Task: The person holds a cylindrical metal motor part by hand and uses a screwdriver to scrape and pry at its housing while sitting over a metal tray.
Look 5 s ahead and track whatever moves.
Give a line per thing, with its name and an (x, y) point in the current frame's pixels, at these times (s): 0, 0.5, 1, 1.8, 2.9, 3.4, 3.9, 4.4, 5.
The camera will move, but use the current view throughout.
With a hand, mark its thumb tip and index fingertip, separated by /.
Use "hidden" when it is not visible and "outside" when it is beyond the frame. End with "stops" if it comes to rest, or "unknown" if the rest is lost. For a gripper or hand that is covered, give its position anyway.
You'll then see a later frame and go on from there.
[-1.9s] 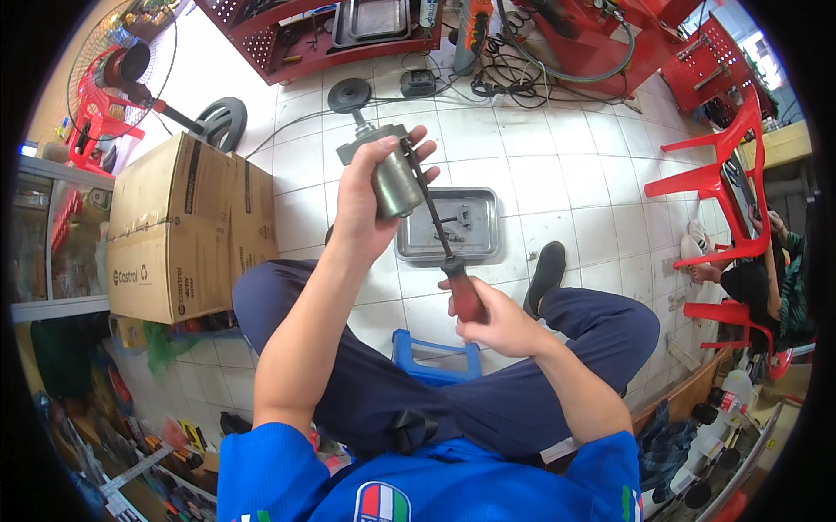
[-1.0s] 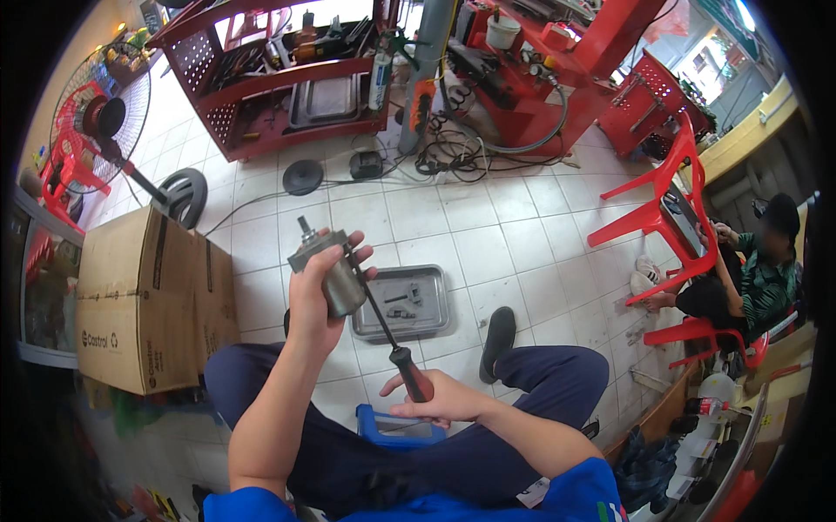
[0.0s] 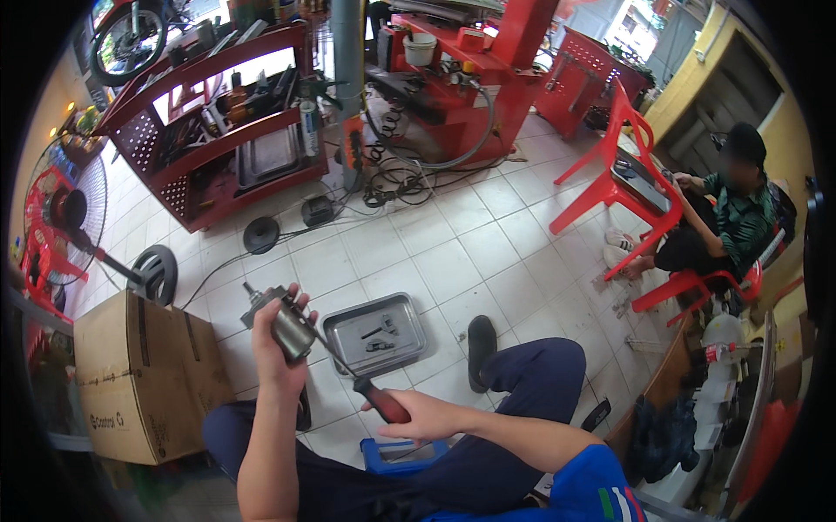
cylindrical metal starter motor: (285, 325) (281, 325) (270, 321) (268, 320) (269, 318) (260, 314) (280, 321) (287, 320) (326, 334)
long screwdriver with red and black handle: (353, 375) (348, 368) (341, 366) (339, 368) (353, 357) (353, 341) (363, 359) (375, 357) (409, 291)
left hand: (271, 301)/(277, 288) (265, 299)/(276, 286) (254, 296)/(265, 285) (249, 295)/(261, 282) (254, 289)/(270, 276) (242, 291)/(261, 272) (266, 292)/(279, 286) (268, 288)/(282, 285) (310, 298)/(338, 299)
right hand: (381, 430)/(371, 405) (379, 431)/(371, 394) (372, 420)/(368, 395) (368, 422)/(362, 400) (384, 405)/(381, 368) (377, 392)/(370, 355) (382, 396)/(372, 372) (392, 396)/(382, 381) (376, 319)/(373, 318)

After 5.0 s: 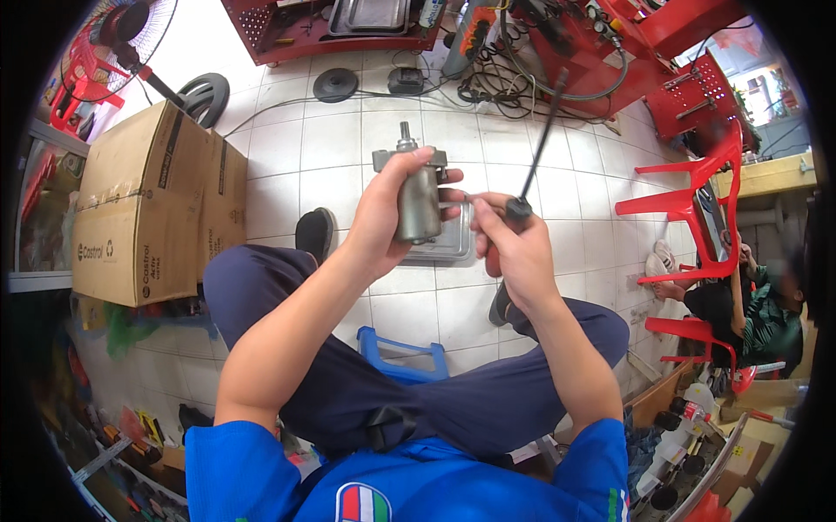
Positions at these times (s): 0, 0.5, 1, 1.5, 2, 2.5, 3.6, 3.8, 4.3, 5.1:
cylindrical metal starter motor: (415, 196) (428, 222) (417, 223) (429, 216) (418, 215) (413, 213) (401, 202) (399, 201) (399, 200) (390, 194)
long screwdriver with red and black handle: (525, 189) (511, 190) (478, 188) (467, 193) (464, 179) (489, 174) (492, 178) (492, 174) (491, 173) (665, 212)
left hand: (421, 146)/(443, 163) (451, 186)/(444, 180) (439, 191)/(435, 184) (457, 199)/(439, 181) (432, 185)/(425, 174) (420, 172)/(430, 174) (399, 159)/(429, 160) (396, 160)/(426, 161) (398, 159)/(427, 158) (387, 149)/(410, 161)
right hand: (479, 202)/(469, 200) (460, 209)/(457, 202) (449, 219)/(445, 211) (451, 219)/(454, 217) (448, 210)/(446, 212) (454, 204)/(444, 207) (453, 198)/(447, 205) (454, 201)/(447, 211) (454, 207)/(450, 212) (649, 196)/(633, 209)

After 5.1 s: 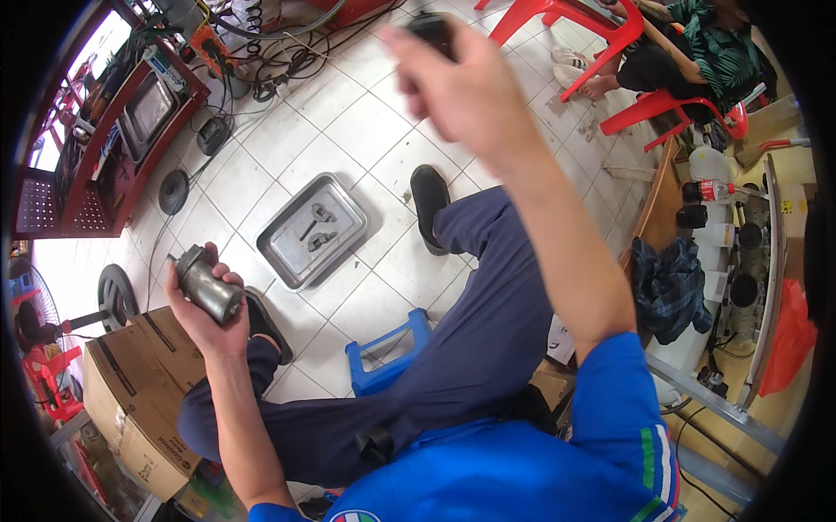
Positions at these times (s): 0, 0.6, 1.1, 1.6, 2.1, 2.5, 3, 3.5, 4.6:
cylindrical metal starter motor: (206, 287) (194, 301) (188, 317) (193, 319) (198, 318) (216, 305) (238, 287) stops
long screwdriver with red and black handle: (428, 31) (359, 267) (346, 285) (337, 232) (351, 173) (462, 137) (468, 148) (466, 146) (407, 129)
left hand: (170, 266)/(198, 248) (159, 275)/(184, 259) (156, 299)/(184, 275) (160, 302)/(189, 277) (164, 300)/(193, 277) (184, 280)/(209, 263) (211, 260)/(234, 252) (208, 264)/(232, 256) (208, 268)/(235, 258)
right hand: (376, 43)/(390, 72) (361, 271)/(364, 266) (354, 276)/(354, 277) (342, 241)/(346, 235) (361, 185)/(363, 181) (461, 146)/(467, 142) (465, 155)/(470, 154) (463, 153)/(468, 152) (410, 141)/(413, 138)

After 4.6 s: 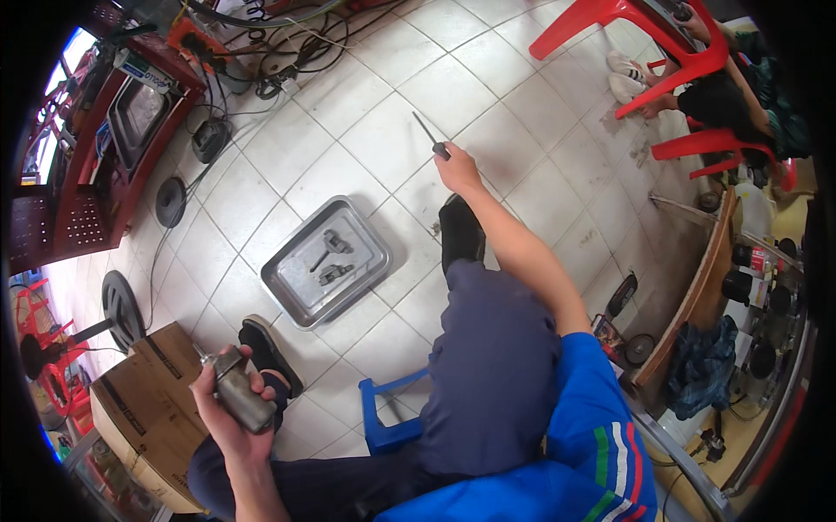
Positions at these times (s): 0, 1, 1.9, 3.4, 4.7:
cylindrical metal starter motor: (240, 391) (175, 399) (204, 359) (160, 396) (155, 408)
long screwdriver with red and black handle: (436, 144) (303, 198) (248, 339) (267, 404) (266, 384)
left hand: (199, 368)/(228, 348) (125, 400)/(158, 369) (141, 362)/(183, 322) (107, 397)/(130, 351) (106, 406)/(124, 363)
right hand: (439, 159)/(443, 154) (335, 228)/(361, 209) (250, 420)/(291, 390) (276, 429)/(324, 429) (309, 435)/(309, 409)

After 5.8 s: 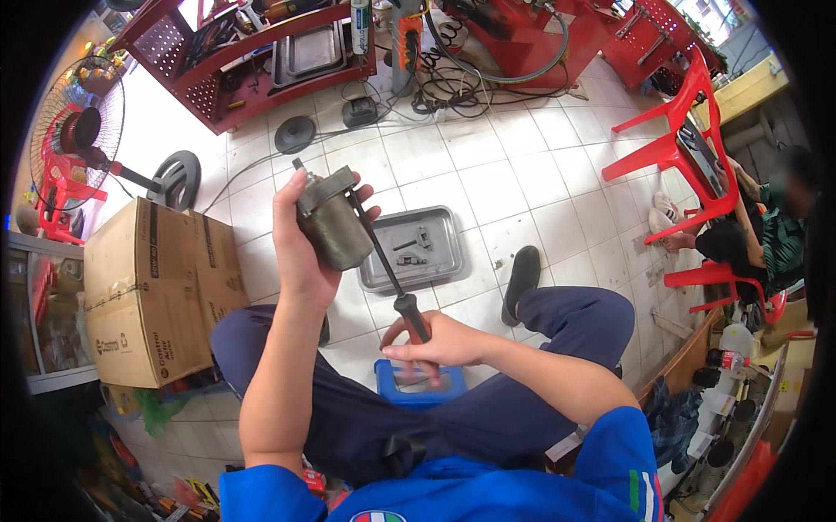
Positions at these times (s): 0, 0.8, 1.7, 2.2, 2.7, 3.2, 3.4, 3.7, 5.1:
cylindrical metal starter motor: (333, 221) (321, 214) (320, 211) (319, 214) (324, 212) (322, 213) (334, 220) (314, 212) (305, 217)
long screwdriver with red and black handle: (397, 287) (402, 267) (410, 261) (415, 257) (413, 260) (414, 259) (409, 273) (411, 255) (395, 272)
left hand: (290, 175)/(335, 174) (277, 175)/(326, 170) (268, 175)/(325, 164) (269, 174)/(326, 165) (270, 174)/(332, 166) (280, 172)/(328, 172) (304, 174)/(338, 180) (270, 176)/(325, 167) (256, 186)/(311, 171)
right hand: (392, 345)/(391, 338) (422, 340)/(419, 317) (410, 320)/(412, 298) (419, 316)/(425, 286) (416, 327)/(415, 295) (424, 320)/(424, 283) (429, 350)/(425, 312) (422, 322)/(423, 290) (421, 351)/(416, 300)

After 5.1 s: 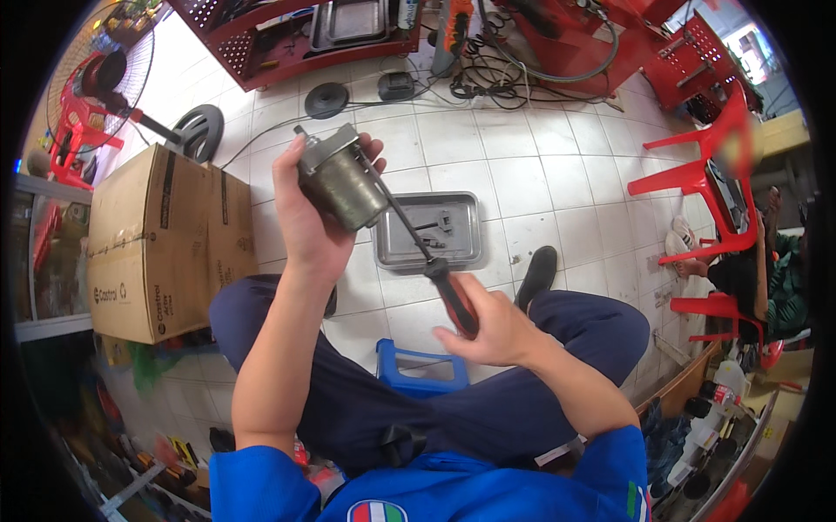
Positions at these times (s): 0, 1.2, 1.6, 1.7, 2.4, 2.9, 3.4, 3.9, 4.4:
cylindrical metal starter motor: (342, 179) (345, 179) (339, 178) (329, 176) (335, 176) (349, 174) (323, 181) (298, 193) (310, 164)
long screwdriver with red and black handle: (425, 251) (441, 248) (434, 247) (429, 247) (421, 243) (433, 244) (409, 263) (394, 261) (410, 249)
left hand: (295, 138)/(355, 132) (288, 141)/(361, 126) (289, 136)/(355, 131) (279, 137)/(349, 129) (288, 137)/(338, 131) (305, 133)/(357, 128) (278, 146)/(331, 131) (257, 165)/(304, 144) (277, 132)/(318, 116)
right hand: (440, 336)/(441, 282) (451, 308)/(449, 273) (444, 315)/(445, 259) (441, 314)/(445, 246) (471, 273)/(443, 254) (443, 293)/(427, 291) (423, 322)/(415, 290) (418, 328)/(409, 290) (435, 312)/(418, 288)

